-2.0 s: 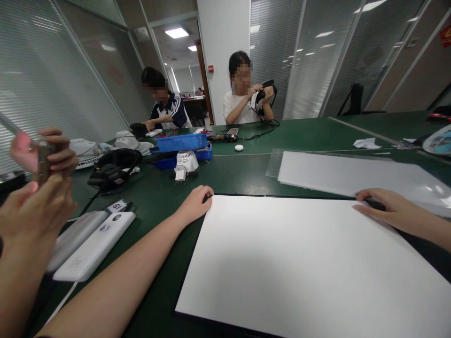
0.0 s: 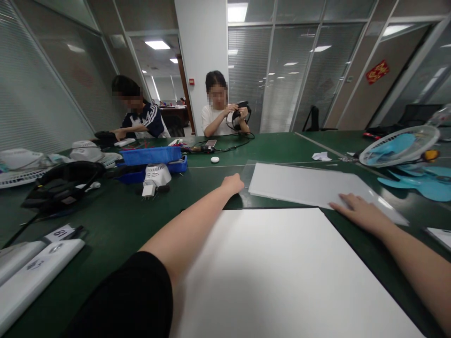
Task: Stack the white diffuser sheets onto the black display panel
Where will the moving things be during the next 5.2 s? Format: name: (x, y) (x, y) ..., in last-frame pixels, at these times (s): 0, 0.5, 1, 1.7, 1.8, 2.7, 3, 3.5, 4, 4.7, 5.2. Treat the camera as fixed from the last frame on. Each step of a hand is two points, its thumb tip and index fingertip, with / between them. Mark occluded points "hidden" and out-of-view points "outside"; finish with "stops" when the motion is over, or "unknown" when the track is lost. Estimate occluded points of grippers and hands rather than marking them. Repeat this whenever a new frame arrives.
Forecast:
clear acrylic plate: (310, 186) (308, 185) (304, 176) (255, 164) (255, 166) (254, 170) stops
left hand: (245, 181)/(242, 178) (244, 168)/(243, 170) (236, 162)/(238, 162) (183, 199)/(182, 196) (185, 200)/(183, 198) (185, 200)/(184, 198) (185, 201)/(184, 198) (185, 201)/(184, 199) (186, 202)/(185, 200) (186, 202)/(184, 202) (182, 198)/(183, 200)
right hand: (332, 203)/(339, 196) (329, 204)/(336, 195) (342, 192)/(348, 188) (322, 197)/(327, 187) (320, 197)/(326, 187) (315, 200)/(325, 195) (316, 201)/(326, 197) (317, 200)/(327, 196) (316, 198)/(326, 193) (316, 199)/(326, 193) (324, 192)/(324, 194)

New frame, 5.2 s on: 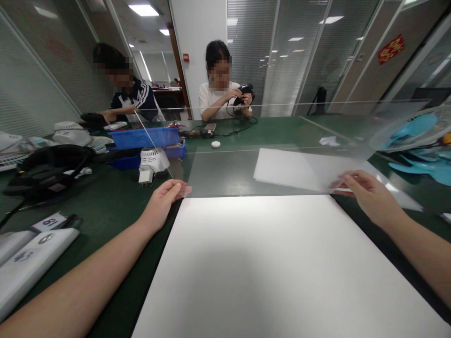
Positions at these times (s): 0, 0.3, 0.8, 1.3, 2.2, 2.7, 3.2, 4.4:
clear acrylic plate: (266, 154) (266, 154) (263, 154) (271, 192) (270, 233) (272, 245) (272, 249) (269, 252)
left hand: (183, 183)/(185, 186) (182, 183)/(184, 187) (174, 180)/(179, 184) unknown
right hand: (343, 176)/(339, 179) (341, 177)/(338, 181) (349, 176)/(344, 178) (357, 183)/(339, 172) (346, 192)/(334, 190) (342, 197)/(345, 204) (334, 203)/(347, 214) (331, 208)/(344, 216)

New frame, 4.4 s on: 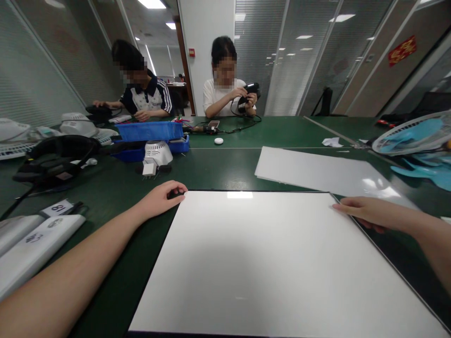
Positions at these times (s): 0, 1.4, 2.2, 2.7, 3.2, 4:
white diffuser sheet: (322, 172) (322, 172) (322, 172) (322, 172) (321, 168) (319, 160)
right hand: (329, 207)/(342, 215) (328, 207)/(349, 217) (353, 185)/(367, 181) (352, 190)/(368, 193) unknown

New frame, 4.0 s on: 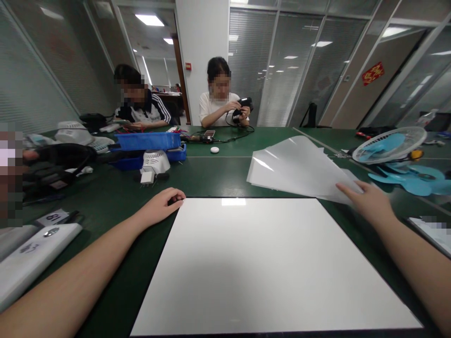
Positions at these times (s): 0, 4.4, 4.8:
white diffuser sheet: (304, 169) (259, 247) (259, 246)
left hand: (185, 201)/(185, 201) (188, 199)/(192, 189) (191, 205)/(197, 195)
right hand: (337, 184)/(349, 185) (316, 201)/(309, 199) unknown

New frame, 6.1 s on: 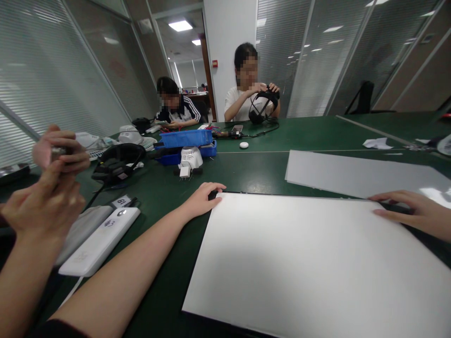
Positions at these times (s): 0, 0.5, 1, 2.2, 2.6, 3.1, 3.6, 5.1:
white diffuser sheet: (300, 252) (302, 254) (302, 253) (303, 253) (301, 253) (300, 254) (301, 253) (296, 239)
right hand: (376, 211)/(370, 202) (377, 211)/(372, 203) (380, 213)/(372, 204) (376, 210)/(375, 203) (379, 214)/(375, 204) (379, 213)/(375, 203) (380, 212)/(377, 203) (401, 171)/(416, 172)

